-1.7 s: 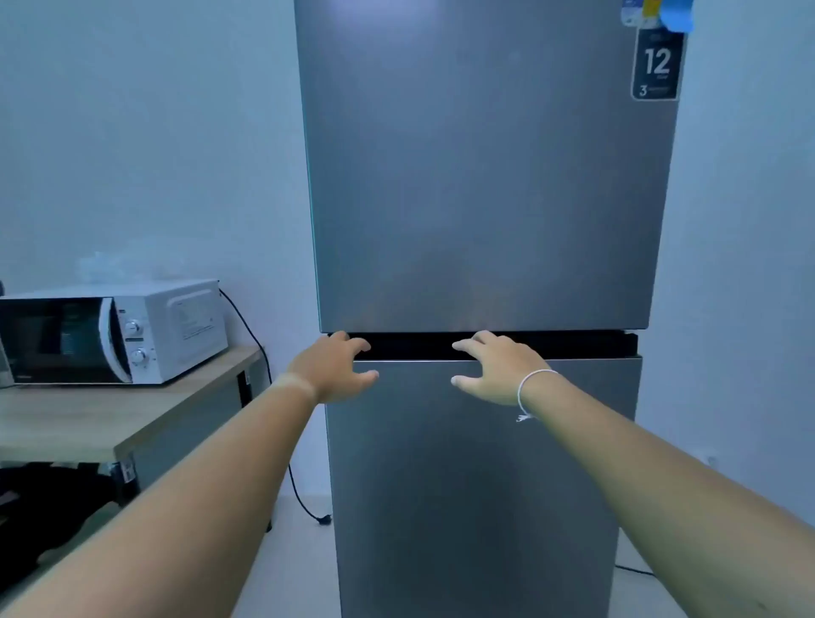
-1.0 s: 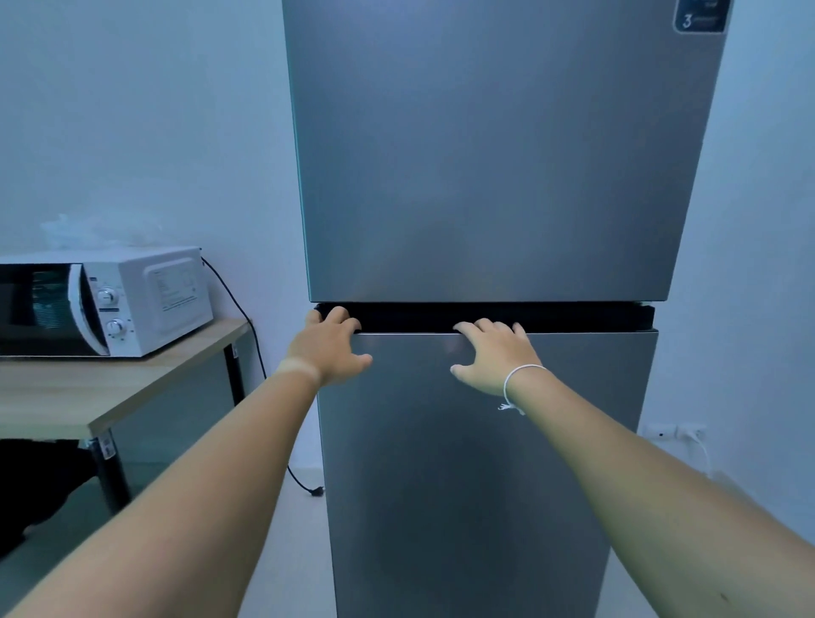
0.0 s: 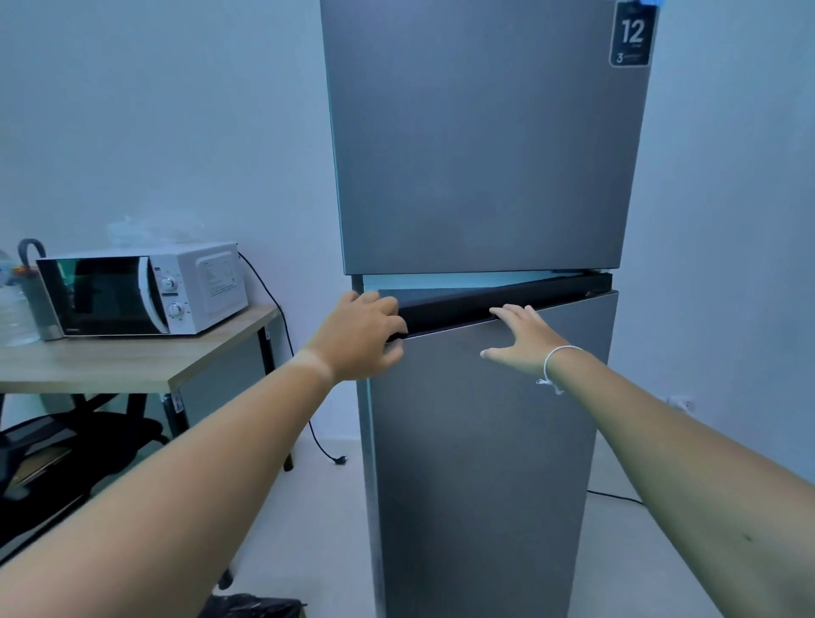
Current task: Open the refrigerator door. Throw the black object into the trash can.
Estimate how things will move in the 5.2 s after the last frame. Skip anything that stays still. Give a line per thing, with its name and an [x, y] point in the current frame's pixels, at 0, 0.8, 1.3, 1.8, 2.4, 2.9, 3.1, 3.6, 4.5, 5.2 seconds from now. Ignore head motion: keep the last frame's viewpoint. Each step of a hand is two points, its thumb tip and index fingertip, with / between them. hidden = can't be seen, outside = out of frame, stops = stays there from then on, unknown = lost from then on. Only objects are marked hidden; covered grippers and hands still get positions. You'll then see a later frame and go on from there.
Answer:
gray lower refrigerator door: [490, 459] [602, 598] outside [784, 598] [751, 557] [775, 589] [696, 519] stops
left hand: [398, 335]/[398, 338] [739, 412]/[654, 415] outside outside outside [759, 431]/[736, 384] [685, 418]/[664, 371] [502, 413]/[491, 371] [423, 433]/[418, 417] [402, 464]/[397, 459]
right hand: [485, 348]/[493, 306] [672, 433]/[659, 373] outside outside outside outside outside [642, 400]/[653, 341] [474, 438]/[480, 410] [433, 466]/[442, 450]

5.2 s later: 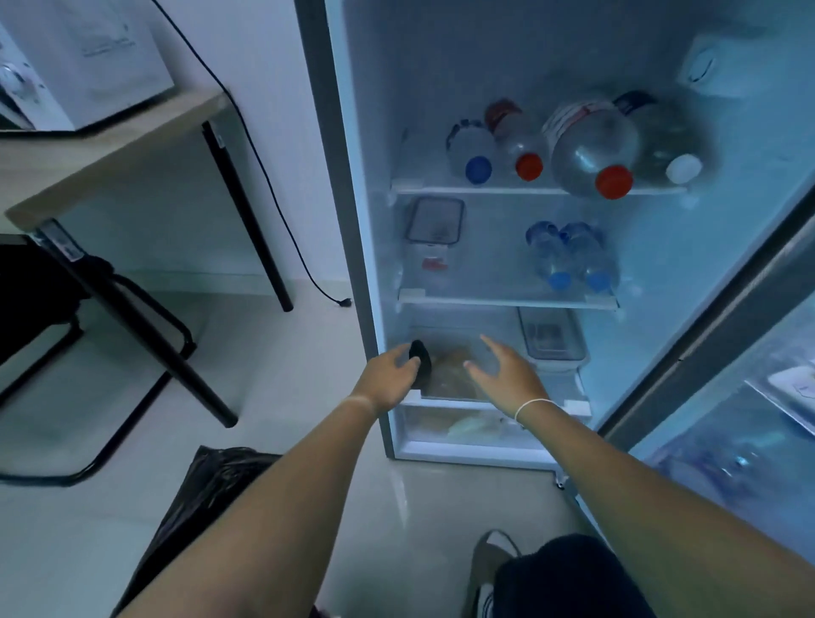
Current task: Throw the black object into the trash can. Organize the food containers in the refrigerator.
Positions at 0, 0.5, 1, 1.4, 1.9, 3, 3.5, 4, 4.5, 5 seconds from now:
black oblong object: [419, 364] [420, 357] [422, 362] [434, 380] [391, 389] [194, 567] hidden hidden hidden hidden
left hand: [416, 358]/[408, 342] [420, 364]/[417, 358] [416, 361]/[415, 360] [424, 377]/[434, 378] [383, 387]/[391, 384] [150, 484]/[156, 479] [300, 382]/[303, 375] [459, 337]/[456, 329] [473, 323]/[462, 316] [479, 285]/[466, 282]
right hand: [465, 362]/[480, 333] [448, 375]/[446, 356] [434, 362]/[431, 359] [445, 392]/[438, 383] [407, 405]/[401, 386] [233, 467]/[225, 455] [383, 387]/[372, 368] [547, 364]/[537, 345] [540, 349]/[532, 331] [534, 321]/[527, 306]

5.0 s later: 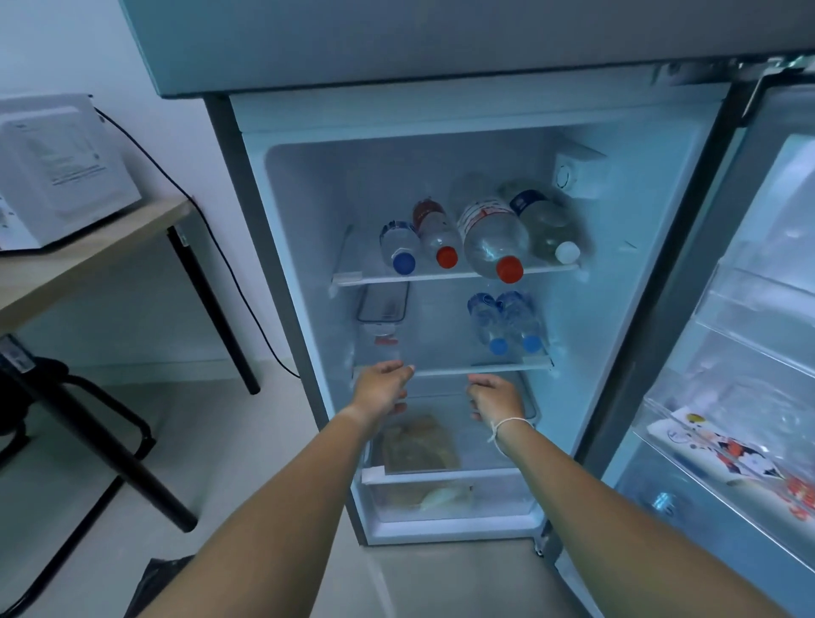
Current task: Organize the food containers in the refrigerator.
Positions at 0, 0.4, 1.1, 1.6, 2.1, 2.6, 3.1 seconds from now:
clear lidded food container: [516, 392] [516, 392] [516, 392] [502, 395] [493, 412] [483, 416] [469, 418]
left hand: [412, 364]/[404, 361] [454, 397]/[450, 392] [486, 408]/[474, 408] [489, 412]/[486, 418] [480, 431]/[480, 431] [465, 442]/[465, 444] [450, 452]/[451, 452]
right hand: [469, 391]/[462, 377] [497, 421]/[491, 411] [516, 424]/[529, 429] [519, 420]/[531, 419] [511, 438]/[525, 438] [500, 451]/[513, 449] [491, 458]/[503, 453]

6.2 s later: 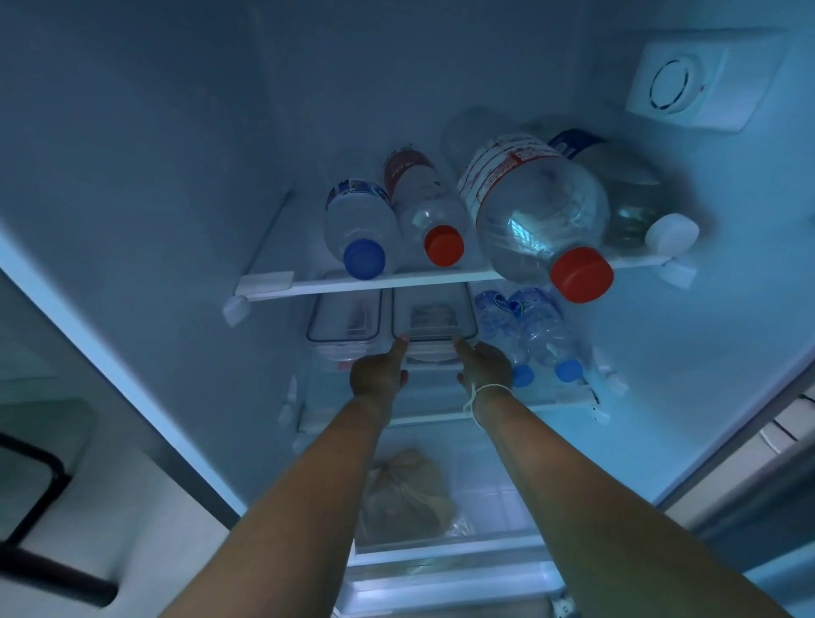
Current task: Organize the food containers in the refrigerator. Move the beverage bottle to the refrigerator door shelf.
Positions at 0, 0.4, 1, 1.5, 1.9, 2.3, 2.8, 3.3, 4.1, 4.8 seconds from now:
small bottle with dark blue cap: [359, 220] [359, 220] [359, 220] [359, 220] [356, 217] [360, 220] [361, 221] [350, 226] [354, 232] [333, 247]
small bottle with red cap and red label: [424, 204] [424, 204] [424, 204] [424, 204] [421, 195] [421, 199] [419, 199] [417, 205] [425, 219] [423, 234]

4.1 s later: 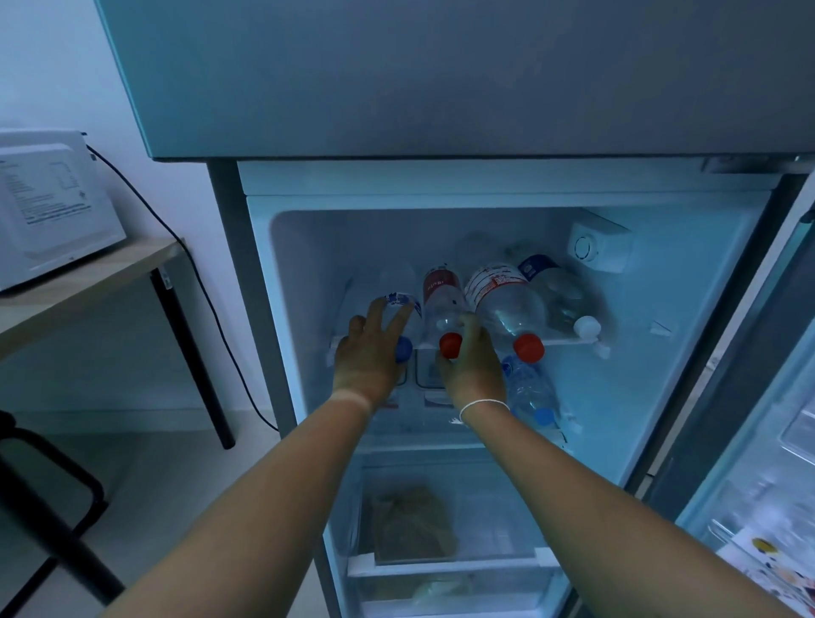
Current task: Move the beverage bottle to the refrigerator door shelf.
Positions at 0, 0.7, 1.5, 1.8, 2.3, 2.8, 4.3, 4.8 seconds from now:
small bottle with dark blue cap: [400, 312] [391, 324] [385, 296] [385, 297] [400, 350] [488, 537] outside outside
small bottle with red cap and red label: [444, 306] [445, 319] [460, 298] [468, 303] [518, 392] outside outside outside
left hand: [396, 354]/[407, 295] [410, 355]/[386, 303] [404, 279]/[395, 255] [403, 276]/[393, 253] [409, 302]/[400, 286] [522, 434]/[511, 420] outside outside
right hand: [447, 353]/[456, 320] [428, 377]/[442, 351] [456, 290]/[477, 262] [465, 292]/[484, 264] [533, 338]/[546, 304] [738, 478]/[769, 510] outside outside

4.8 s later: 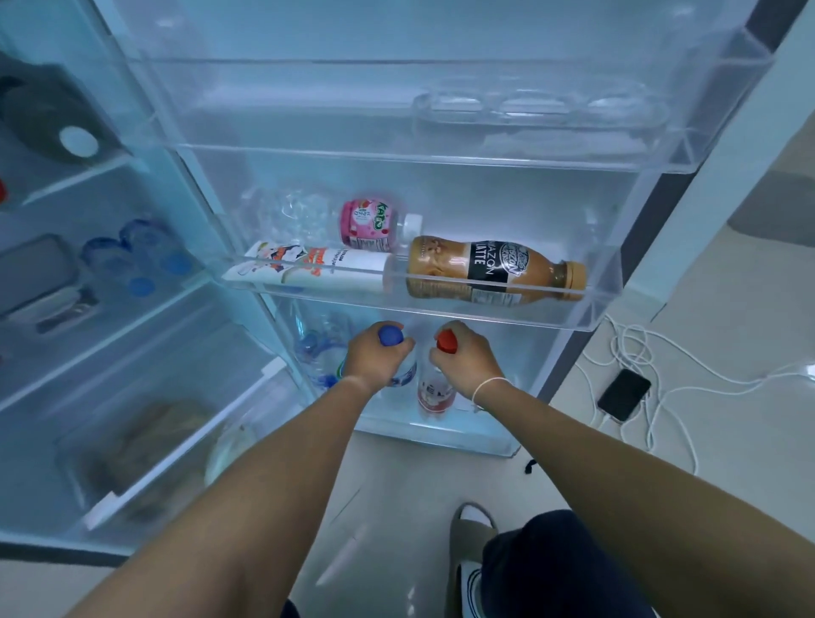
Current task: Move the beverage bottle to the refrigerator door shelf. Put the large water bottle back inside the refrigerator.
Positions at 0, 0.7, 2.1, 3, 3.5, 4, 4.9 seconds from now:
small bottle with dark blue cap: [400, 364] [396, 363] [377, 374] stops
small bottle with red cap and red label: [438, 380] [425, 361] hidden [393, 437] stops
large water bottle with blue label: [321, 350] [321, 350] [325, 361] [195, 421] outside outside outside
left hand: [413, 339]/[404, 327] [411, 324]/[405, 326] [294, 318]/[337, 285] [137, 471]/[79, 406] outside outside outside
right hand: [436, 348]/[437, 343] [421, 326]/[423, 335] [384, 353]/[384, 320] [299, 419]/[303, 377] [196, 370]/[179, 320] [178, 306]/[163, 256] [224, 275]/[188, 248]

